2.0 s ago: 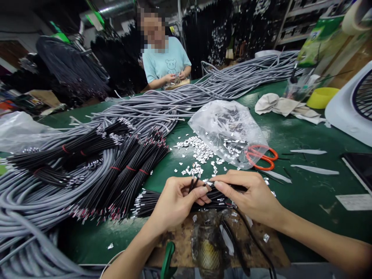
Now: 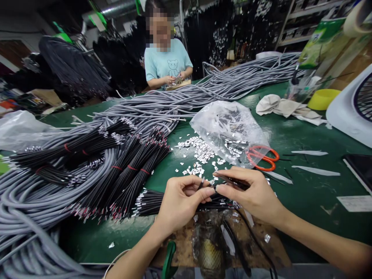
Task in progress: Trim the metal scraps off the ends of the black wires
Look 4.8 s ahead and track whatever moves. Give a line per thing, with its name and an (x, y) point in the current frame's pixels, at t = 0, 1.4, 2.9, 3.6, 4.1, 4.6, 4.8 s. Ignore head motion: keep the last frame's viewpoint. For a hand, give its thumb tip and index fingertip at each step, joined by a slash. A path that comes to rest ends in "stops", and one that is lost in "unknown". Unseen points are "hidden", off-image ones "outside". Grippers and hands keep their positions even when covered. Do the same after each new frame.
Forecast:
small black snips: (234, 182) (231, 189) (249, 159) (244, 170) (242, 173) (237, 177) (237, 174)
few thin black wires: (198, 188) (197, 188) (200, 197) hidden hidden hidden hidden
handful of black wires with metal tips: hidden hidden hidden (203, 186) (204, 185) (204, 177) (206, 181)
left hand: (215, 189)/(211, 191) (213, 190)/(204, 192) (204, 210)/(207, 186) (205, 186)/(210, 183) (202, 205)/(206, 189) (203, 189)/(209, 186) (206, 191)/(211, 188)
right hand: (218, 187)/(213, 179) (218, 187)/(209, 182) (236, 155)/(244, 168) (234, 170)/(232, 173) (233, 172)/(230, 175) (227, 176)/(222, 176) (226, 174)/(220, 174)

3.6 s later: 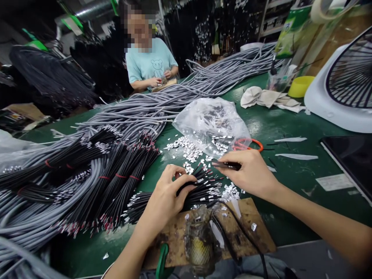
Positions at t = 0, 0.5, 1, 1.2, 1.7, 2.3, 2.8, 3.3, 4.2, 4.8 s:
small black snips: (228, 165) (226, 168) (222, 172) (222, 170) (223, 171) (220, 198) (221, 173) (222, 179) (218, 182) (217, 183)
handful of black wires with metal tips: (191, 186) (192, 185) (191, 177) (192, 181) (174, 173) (184, 181) (174, 180) (186, 189) (179, 186) (179, 186)
left hand: (192, 186)/(197, 182) (192, 204)/(195, 187) (190, 189)/(196, 185) (193, 190)/(198, 187) (181, 172)/(185, 169) (194, 180)/(191, 186) (186, 173)/(187, 175) (201, 186)/(199, 198) (199, 184)/(188, 189) (196, 184)/(186, 191)
right hand: (218, 167)/(217, 170) (217, 168)/(215, 172) (212, 173)/(209, 174) (211, 171)/(206, 172) (214, 171)/(209, 173) (218, 183)/(203, 177) (214, 176)/(207, 175) (208, 180)/(205, 183) (205, 182)/(196, 178) (204, 182)/(196, 180)

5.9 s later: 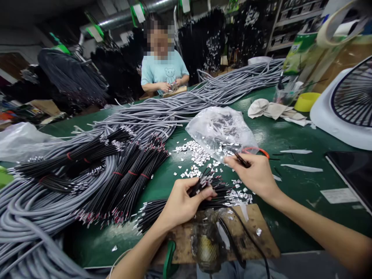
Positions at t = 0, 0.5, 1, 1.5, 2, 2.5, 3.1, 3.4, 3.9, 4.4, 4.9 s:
small black snips: (241, 160) (230, 178) (228, 185) (230, 185) (230, 186) (231, 186) (229, 176) (229, 181) (228, 185) (229, 185) (231, 184)
left hand: (214, 190)/(214, 196) (210, 182)/(207, 192) (208, 184)/(196, 192) (209, 185)/(194, 192) (209, 188)/(198, 192) (213, 191)/(205, 193) (206, 180)/(204, 189) (205, 181)/(198, 189) (207, 184)/(192, 193) (208, 185)/(202, 193) (208, 183)/(205, 193)
right hand: (227, 163)/(228, 171) (218, 178)/(212, 172) (216, 184)/(207, 178) (216, 184)/(209, 182) (216, 185)/(208, 183) (217, 188)/(209, 184) (218, 176)/(213, 167) (216, 180)/(209, 173) (215, 184)/(207, 180) (215, 184)/(208, 179) (217, 182)/(211, 180)

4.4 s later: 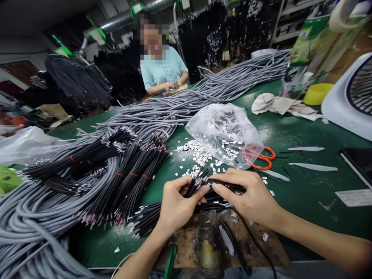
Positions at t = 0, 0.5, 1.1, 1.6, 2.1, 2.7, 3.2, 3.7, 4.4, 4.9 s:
small black snips: (231, 186) (233, 185) (231, 183) (230, 181) (230, 184) (232, 185) (233, 188) (243, 171) (223, 193) (230, 181)
handful of black wires with metal tips: (192, 188) (190, 188) (196, 193) (190, 187) (192, 188) (194, 189) (195, 190) (192, 186) (187, 182) (191, 187)
left hand: (209, 187)/(203, 194) (208, 185)/(206, 195) (215, 190)/(206, 206) (206, 180)/(202, 188) (207, 184)/(202, 184) (213, 188)/(206, 191) (213, 188)/(208, 194) (209, 185)/(211, 188) (202, 179)/(202, 186) (204, 182)/(200, 192)
right hand: (217, 185)/(209, 180) (218, 183)/(212, 181) (223, 181)/(216, 180) (216, 180)/(210, 171) (216, 181)/(210, 179) (218, 187)/(212, 181) (219, 190)/(211, 185) (227, 168)/(224, 171) (223, 193)/(214, 195) (215, 181)/(208, 173)

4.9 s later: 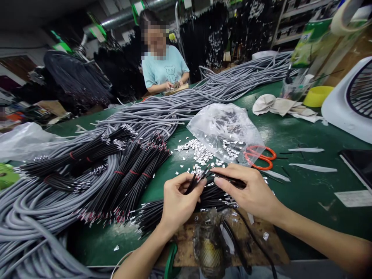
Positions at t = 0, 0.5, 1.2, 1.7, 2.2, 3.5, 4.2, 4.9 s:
small black snips: (231, 181) (231, 184) (235, 184) (233, 185) (235, 175) (230, 187) (236, 189) (240, 178)
handful of black wires with metal tips: (192, 185) (195, 186) (197, 188) (196, 188) (199, 194) (193, 188) (199, 189) (189, 181)
left hand: (205, 181)/(201, 190) (208, 183)/(202, 185) (215, 189)/(211, 192) (215, 189)/(205, 193) (217, 190)/(215, 204) (211, 187)/(202, 193) (217, 193)/(208, 196) (205, 179)/(207, 184)
right hand: (217, 180)/(210, 172) (217, 182)/(209, 178) (220, 186)/(210, 182) (219, 186)/(209, 182) (226, 174)/(218, 174) (219, 187)/(208, 182) (220, 189)/(214, 192) (223, 175)/(223, 178)

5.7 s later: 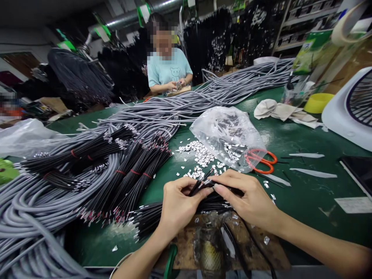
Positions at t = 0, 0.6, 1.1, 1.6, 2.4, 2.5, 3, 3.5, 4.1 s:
small black snips: (231, 189) (233, 186) (237, 179) (225, 200) (232, 189) (233, 189) (238, 184) (240, 177) (234, 179)
handful of black wires with metal tips: (196, 188) (197, 190) (198, 195) (187, 183) (197, 187) (197, 188) (197, 191) (199, 193) (194, 185)
left hand: (212, 189)/(203, 194) (215, 191)/(205, 200) (219, 195)/(219, 203) (201, 183)/(200, 189) (212, 189)/(205, 190) (212, 189)/(206, 190) (215, 192)/(210, 194) (215, 190)/(213, 203) (209, 183)/(206, 185)
right hand: (219, 187)/(208, 179) (219, 187)/(213, 183) (225, 179)/(222, 183) (216, 201)/(206, 184) (219, 187)/(210, 180) (219, 186)/(210, 180) (220, 187)/(215, 185) (229, 173)/(224, 177) (222, 179)/(216, 170)

